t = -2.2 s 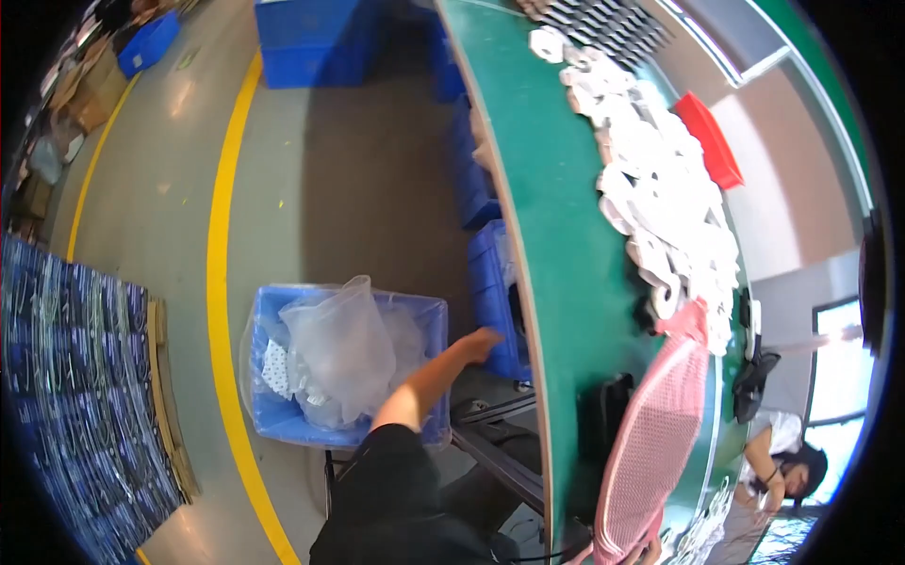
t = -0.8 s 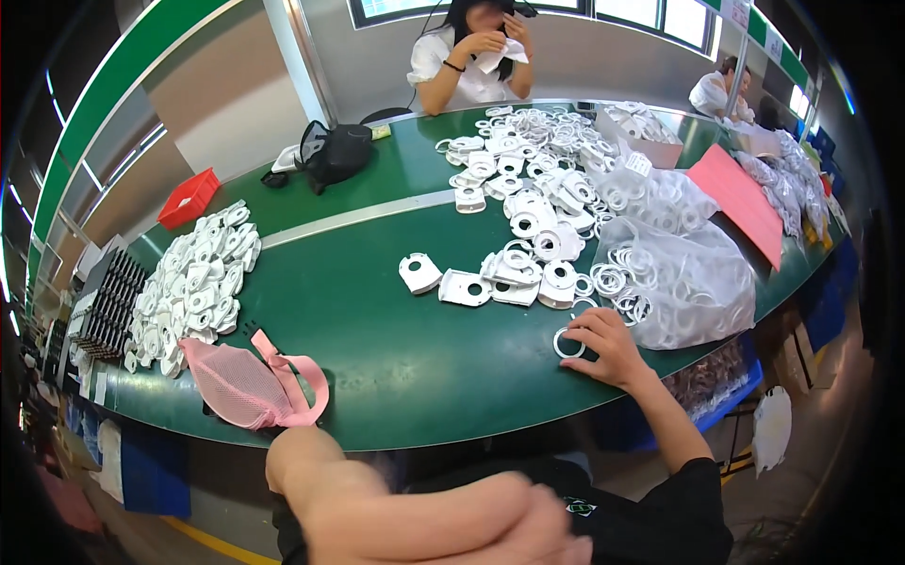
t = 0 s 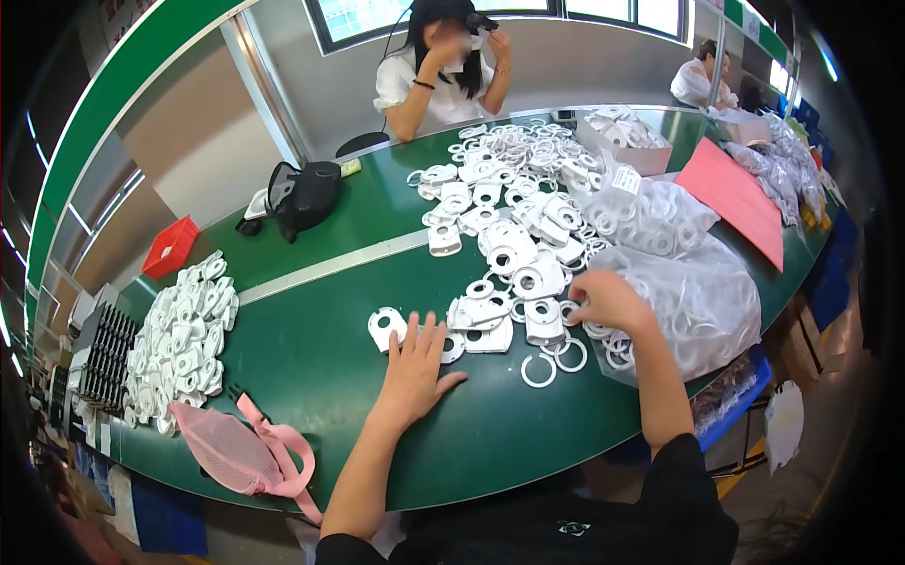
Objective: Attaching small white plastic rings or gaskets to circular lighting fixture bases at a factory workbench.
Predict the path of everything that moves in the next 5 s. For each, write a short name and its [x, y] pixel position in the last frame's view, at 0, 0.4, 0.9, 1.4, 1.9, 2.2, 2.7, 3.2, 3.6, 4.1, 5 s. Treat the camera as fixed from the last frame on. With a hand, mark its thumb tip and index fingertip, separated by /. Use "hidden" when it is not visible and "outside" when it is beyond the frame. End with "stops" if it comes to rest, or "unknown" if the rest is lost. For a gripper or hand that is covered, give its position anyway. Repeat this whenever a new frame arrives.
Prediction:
white plastic fixture base: [447, 346] [438, 339] [480, 378] [462, 366] [474, 366] [477, 368] [478, 374] [483, 374] [484, 372] [487, 363] [486, 357]
white plastic ring: [568, 312] [585, 281] [477, 359] [458, 348] hidden hidden hidden hidden hidden hidden hidden
white plastic split ring: [539, 370] [539, 370] [533, 370] [527, 371] [474, 344] [482, 348] [481, 357] [488, 356] [488, 352] [487, 346] [489, 339]
left hand: [460, 371]/[443, 328] [454, 360]/[429, 316] [467, 360]/[488, 351] [452, 350]/[470, 341] [475, 380]/[479, 346] [472, 385]/[482, 343] [470, 386]/[484, 348] [488, 368]/[493, 345] [496, 366]/[496, 341] [495, 352]/[496, 330] [497, 351]/[491, 324]
right hand: [576, 321]/[580, 301] [585, 292]/[596, 270] [491, 375]/[481, 338] [527, 358]/[526, 352] [501, 350]/[492, 341] [512, 354]/[501, 348] [513, 355]/[502, 351] [519, 357]/[504, 357] [509, 361]/[497, 350] [511, 350]/[487, 325] [513, 342]/[497, 313]

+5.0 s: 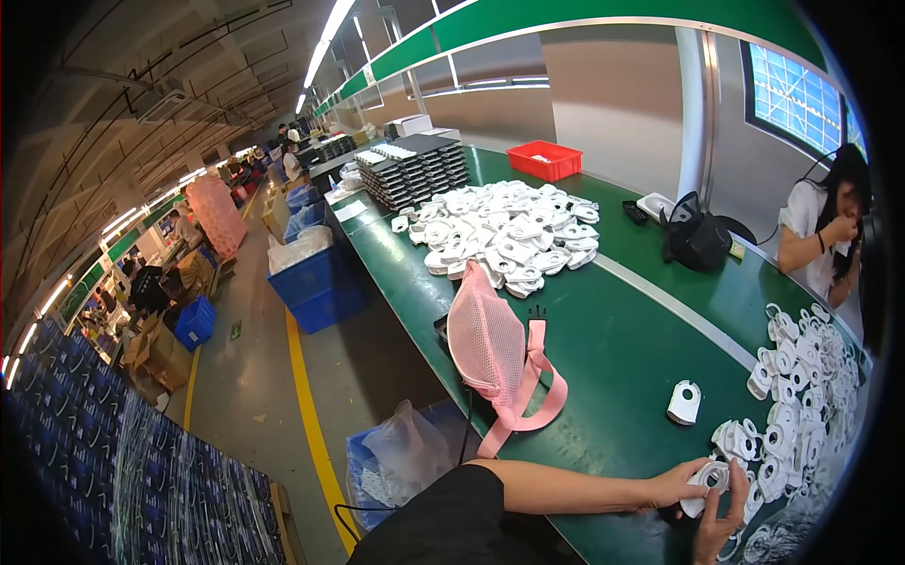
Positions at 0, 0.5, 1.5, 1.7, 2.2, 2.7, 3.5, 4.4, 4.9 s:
white plastic fixture base: [703, 487] [707, 496] [698, 497] [702, 496] [697, 508] [686, 517] [700, 506] [714, 481] [707, 493]
white plastic split ring: [713, 477] [716, 485] [704, 488] [704, 494] [702, 507] [695, 513] [701, 502] [720, 473] [715, 484]
left hand: [711, 491]/[723, 470] [720, 480]/[724, 483] [696, 496]/[710, 483] [693, 501]/[708, 481] [689, 513]/[710, 492] [705, 497]/[698, 498] [713, 474]/[701, 492] [705, 492]/[708, 472] [701, 497]/[707, 484]
right hand: [719, 496]/[737, 467] [734, 494]/[738, 483] [715, 491]/[720, 485] [718, 494]/[725, 485] [722, 496]/[719, 494] [717, 497]/[715, 505] [721, 495]/[716, 495] [729, 484]/[723, 486] [711, 496]/[721, 487]

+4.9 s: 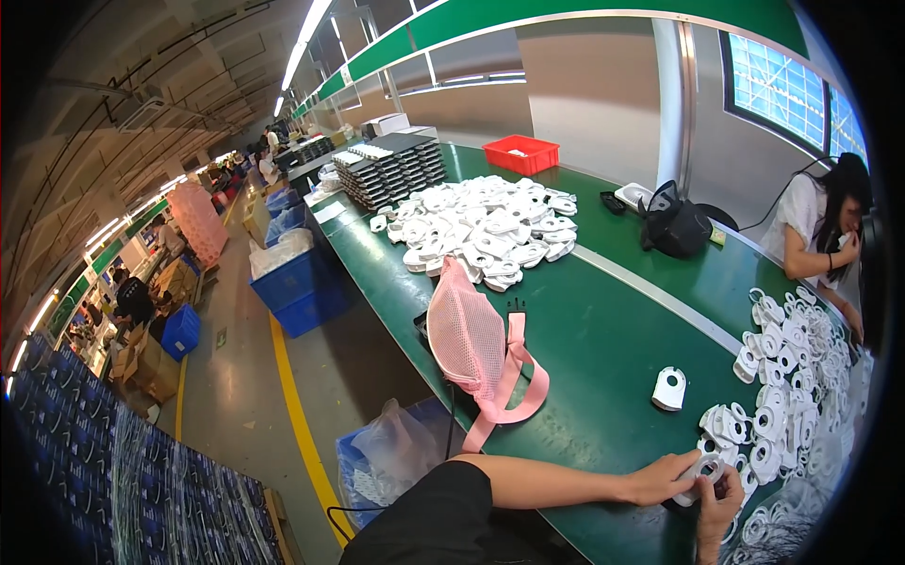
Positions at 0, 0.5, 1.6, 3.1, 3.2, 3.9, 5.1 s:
white plastic fixture base: [699, 477] [701, 474] hidden [534, 291] stops
white plastic fixture base: [669, 388] [669, 388] [669, 388] [682, 456] [683, 456] [693, 470] [688, 494]
white plastic ring: hidden hidden [737, 467] [689, 442] [689, 443] hidden hidden
white plastic split ring: hidden hidden hidden [722, 528] [720, 528] [701, 462] [699, 489]
left hand: [693, 483]/[698, 469] [695, 479]/[693, 464] [638, 291]/[614, 260] [691, 442]/[699, 447] [691, 441]/[698, 446] [680, 483]/[702, 460] [688, 497]/[704, 484]
right hand: [704, 481]/[713, 471] [708, 483]/[717, 459] [732, 468]/[737, 455] [729, 506]/[739, 508] [720, 516]/[734, 519] [715, 472]/[708, 475] [716, 475]/[711, 479]

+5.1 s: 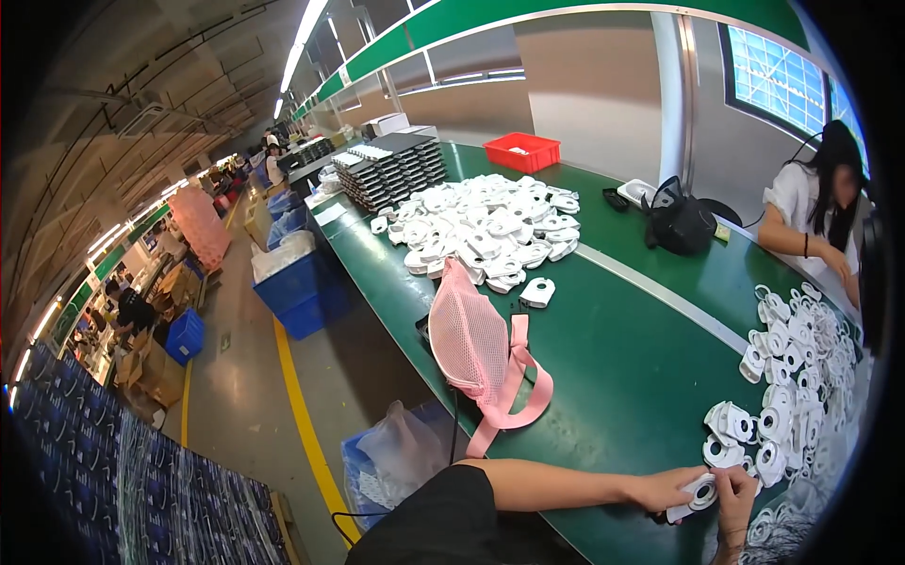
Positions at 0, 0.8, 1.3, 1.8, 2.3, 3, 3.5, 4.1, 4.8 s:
white plastic fixture base: [693, 496] [686, 495] [679, 508] [702, 478] [701, 489] [709, 455] [699, 467] hidden hidden
white plastic split ring: [704, 490] [696, 487] [690, 503] [712, 466] [701, 485] [716, 450] [703, 461] hidden hidden
left hand: [693, 499]/[709, 485] [697, 494]/[697, 486] [699, 486]/[686, 492] [704, 462]/[703, 460] [708, 471]/[694, 483] [702, 468]/[702, 451] [685, 477]/[692, 462] [583, 293]/[572, 284] [704, 447]/[711, 420]
right hand: [721, 476]/[717, 480] [717, 478]/[714, 482] [706, 488]/[707, 491] [732, 464]/[721, 467] [722, 471]/[714, 474] [719, 466]/[715, 470] [698, 475]/[704, 480] [735, 475]/[744, 470] [738, 463]/[743, 460]

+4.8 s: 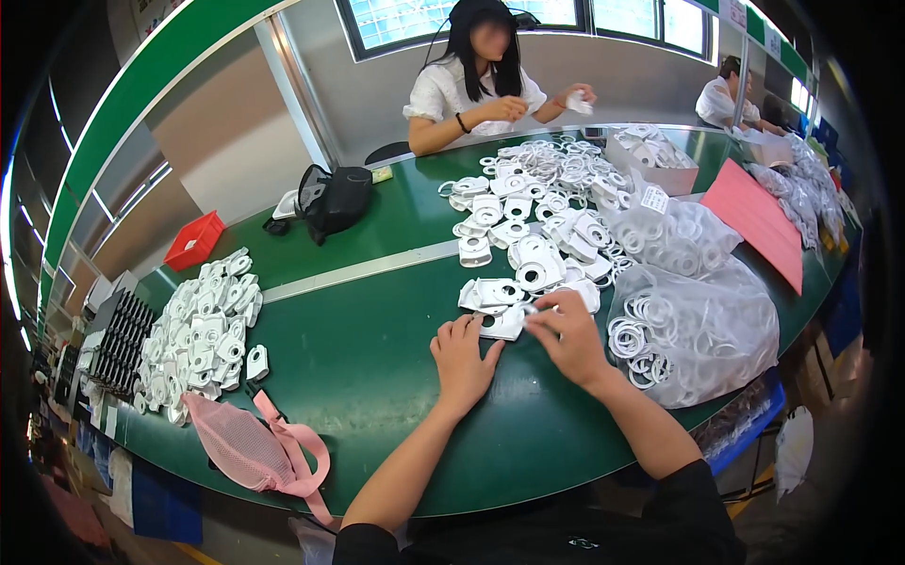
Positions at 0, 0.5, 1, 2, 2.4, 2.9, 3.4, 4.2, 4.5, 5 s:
white plastic fixture base: [501, 323] [503, 339] [504, 363] [495, 360] [504, 360] [513, 362] [512, 362] [518, 378] [516, 390] [517, 353]
white plastic ring: [533, 315] [517, 341] [499, 350] [488, 347] [502, 346] hidden hidden hidden hidden hidden
white plastic split ring: hidden hidden hidden [568, 331] [537, 326] [512, 348] [511, 348] [525, 367] [522, 378] [507, 347]
left hand: [497, 344]/[479, 323] [501, 354]/[474, 328] [498, 354]/[500, 350] [491, 354]/[499, 339] [509, 374]/[508, 341] [515, 376]/[518, 343] [510, 361]/[517, 342] [526, 378]/[523, 355] [510, 365]/[505, 371] [505, 359]/[515, 351]
right hand: [536, 330]/[539, 323] [515, 362]/[525, 351] [507, 372]/[508, 363] [576, 313]/[579, 313] [554, 313]/[550, 316] [527, 343]/[528, 343] [525, 350]/[531, 351] [526, 348]/[519, 345] [520, 359]/[525, 360] [529, 335]/[519, 338]

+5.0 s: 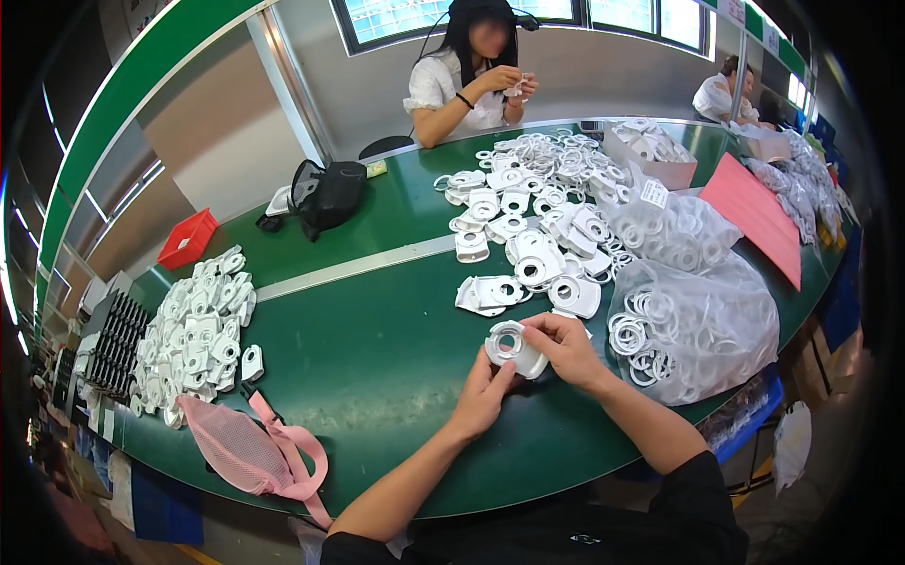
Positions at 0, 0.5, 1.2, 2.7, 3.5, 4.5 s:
white plastic fixture base: [516, 350] [520, 374] [518, 378] [506, 349] hidden hidden
white plastic fixture base: [570, 326] [570, 326] [570, 326] hidden [535, 321] [494, 370]
white plastic split ring: [506, 343] [514, 373] [511, 378] [500, 335] hidden hidden
left hand: [504, 356]/[514, 348] [504, 357]/[503, 365] [504, 358]/[497, 372] [496, 354]/[495, 327] [484, 341]/[485, 324] [484, 358]/[496, 349]
right hand: [528, 331]/[518, 335] [522, 354]/[518, 351] [519, 360]/[517, 355] [537, 330]/[536, 323] [554, 321]/[552, 315] [534, 331]/[530, 314]

